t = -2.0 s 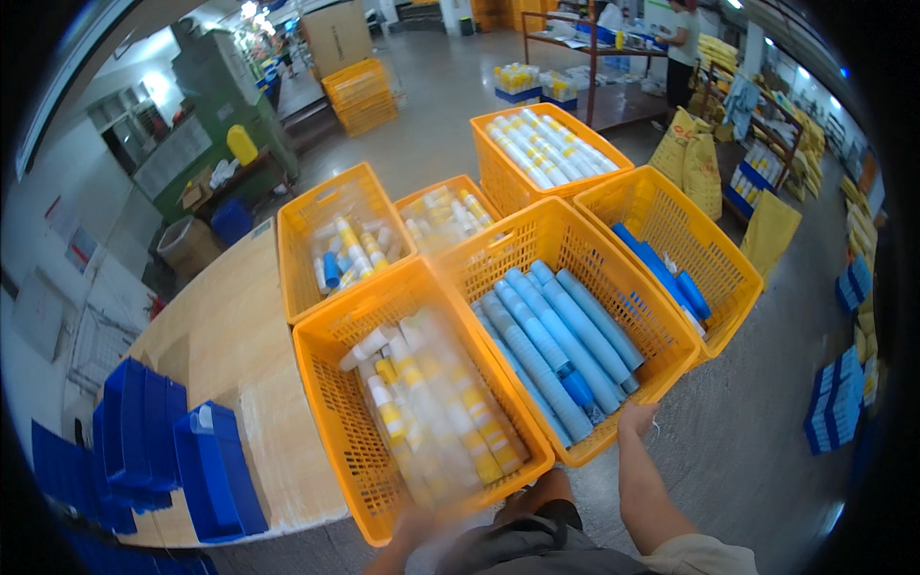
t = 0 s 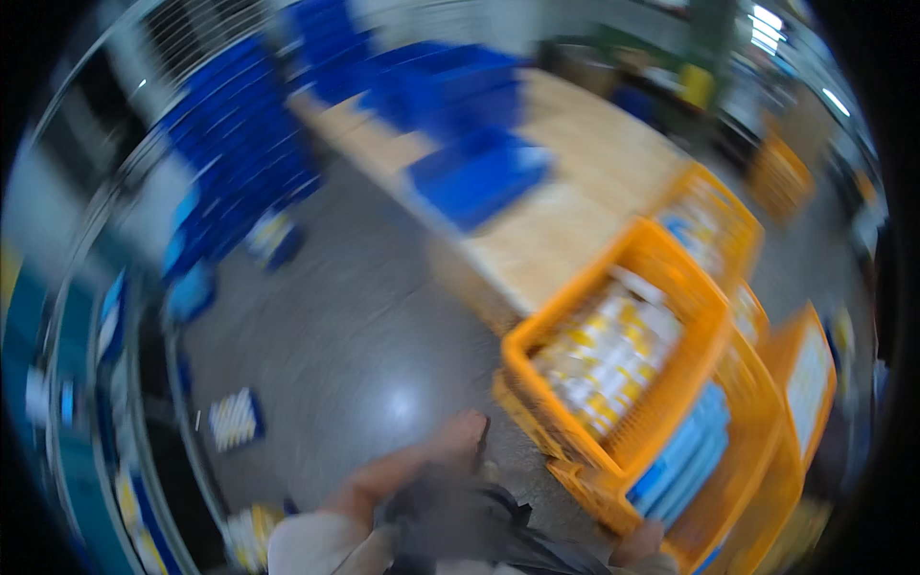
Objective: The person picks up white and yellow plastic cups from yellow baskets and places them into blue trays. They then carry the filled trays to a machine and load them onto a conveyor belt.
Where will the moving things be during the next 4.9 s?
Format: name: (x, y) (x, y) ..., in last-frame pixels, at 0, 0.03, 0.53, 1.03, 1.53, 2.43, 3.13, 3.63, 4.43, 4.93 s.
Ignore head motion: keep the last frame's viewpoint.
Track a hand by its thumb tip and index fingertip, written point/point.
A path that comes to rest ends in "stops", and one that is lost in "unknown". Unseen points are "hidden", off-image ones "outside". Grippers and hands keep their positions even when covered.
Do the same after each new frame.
blue tray of white and yellow cups: (149, 549) (149, 549) (149, 549) (149, 549) (149, 549) (149, 549) (150, 550) (151, 546) (204, 535) (246, 534)
left hand: (481, 439)/(482, 421) (464, 445)/(462, 428) (356, 501)/(363, 507) (263, 417)/(271, 421) (292, 458)/(302, 459) (232, 509)/(239, 508) (180, 546)/(187, 547) (153, 553)/(153, 546) (211, 530)/(219, 529) (269, 531)/(277, 532)
right hand: (648, 498)/(641, 499) (644, 486)/(639, 486) (424, 403)/(430, 404) (346, 291)/(354, 295) (210, 319)/(214, 316) (153, 546)/(154, 547) (145, 548)/(146, 550) (139, 525)/(132, 519) (182, 508)/(184, 505) (228, 517)/(227, 513)

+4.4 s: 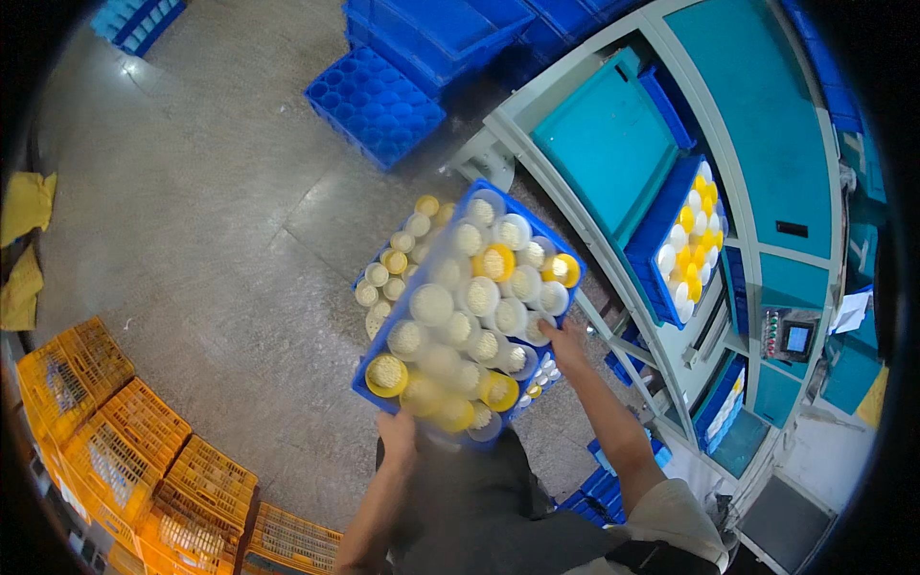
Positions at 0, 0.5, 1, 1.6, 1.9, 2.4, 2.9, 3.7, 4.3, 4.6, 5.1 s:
blue tray of white and yellow cups: (467, 313) (430, 277) (439, 266) stops
bunch of white and yellow cups: (680, 270) (680, 270) (680, 270) (702, 267) (660, 319) (409, 317) (405, 311) stops
bunch of white and yellow cups: (700, 208) (700, 208) (700, 208) (700, 208) (700, 208) (700, 208) (700, 208) (692, 211) (707, 287) (577, 328) (452, 255)
left hand: (412, 398)/(406, 389) (371, 336)/(366, 329) (667, 270)/(696, 239) (701, 281)/(712, 261) (664, 346)/(689, 326) (388, 323)/(405, 304) (384, 320)/(406, 291) (690, 204)/(698, 193) (716, 298)/(729, 280) (586, 336)/(594, 314) (422, 250)/(445, 228)
right hand: (540, 323)/(542, 317) (472, 290)/(481, 282) (686, 301)/(706, 278) (696, 305)/(722, 287) (659, 364)/(691, 343) (414, 351)/(433, 325) (418, 347)/(436, 316) (689, 236)/(702, 214) (707, 328)/(736, 310) (593, 364)/(619, 334) (465, 284)/(486, 256)

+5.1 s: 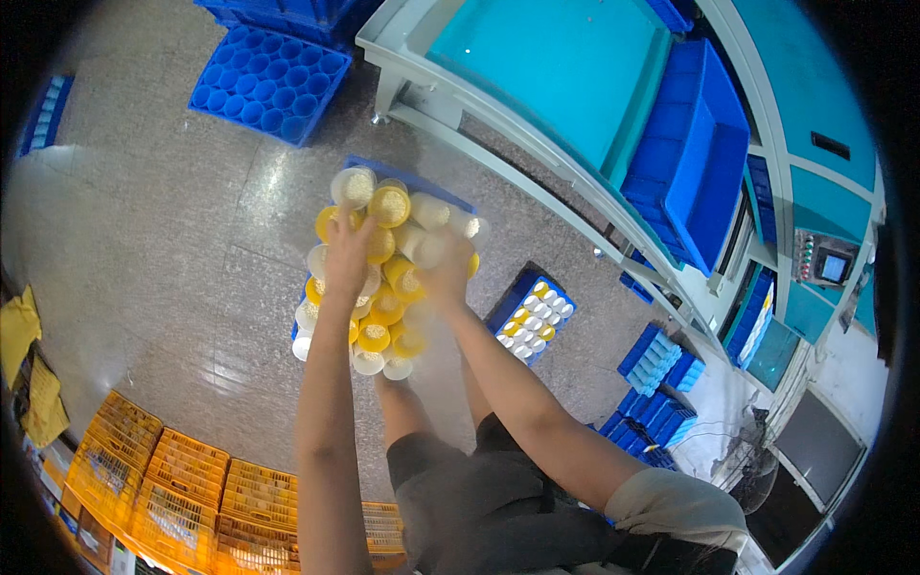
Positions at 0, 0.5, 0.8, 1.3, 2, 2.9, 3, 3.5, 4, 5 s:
shallow blue plastic bin: (690, 155) (690, 155) (691, 155) (712, 207) outside outside stops
green air blow gun: hidden hidden hidden hidden hidden outside outside outside outside (580, 552)
blue tray of white and yellow cups: hidden hidden hidden hidden (564, 457) (564, 457) (564, 457) (564, 457) (564, 457) (569, 483)
left hand: (352, 247)/(373, 211) (370, 242)/(384, 193) (397, 263)/(393, 243) (385, 488)/(379, 481) (460, 496)/(459, 493) (492, 523)/(490, 520) (509, 541)/(510, 536) (507, 504)/(502, 502) (519, 480)/(516, 474) (565, 490)/(567, 482)
right hand: (421, 267)/(438, 227) (590, 232)/(615, 194) (653, 227)/(669, 208) (663, 257)/(684, 232) outside outside outside outside outside (569, 549)/(574, 546)

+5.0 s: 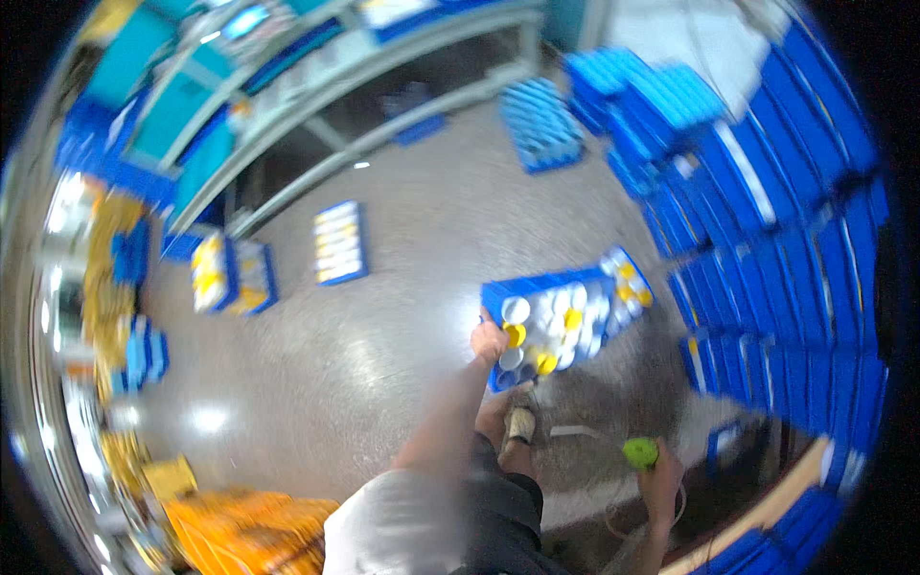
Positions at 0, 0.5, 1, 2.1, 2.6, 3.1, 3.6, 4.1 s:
green air blow gun: (640, 453) (385, 478) (232, 414) (177, 349) (178, 372) (195, 404) (189, 427) (161, 421)
blue tray of white and yellow cups: (546, 326) (348, 417) (280, 435) (241, 317) (241, 344) (239, 362) (239, 380) (241, 380)
left hand: (502, 332)/(480, 314) (313, 428)/(310, 436) (272, 479)/(274, 483) (209, 319)/(208, 306) (211, 334)/(213, 324) (206, 354)/(207, 351) (201, 370)/(203, 365) (205, 372)/(203, 353)
right hand: (636, 465)/(648, 448) (438, 466)/(429, 447) (282, 422)/(278, 410) (196, 362)/(206, 364) (193, 385)/(204, 391) (219, 412)/(234, 421) (220, 429)/(234, 439) (188, 421)/(202, 426)

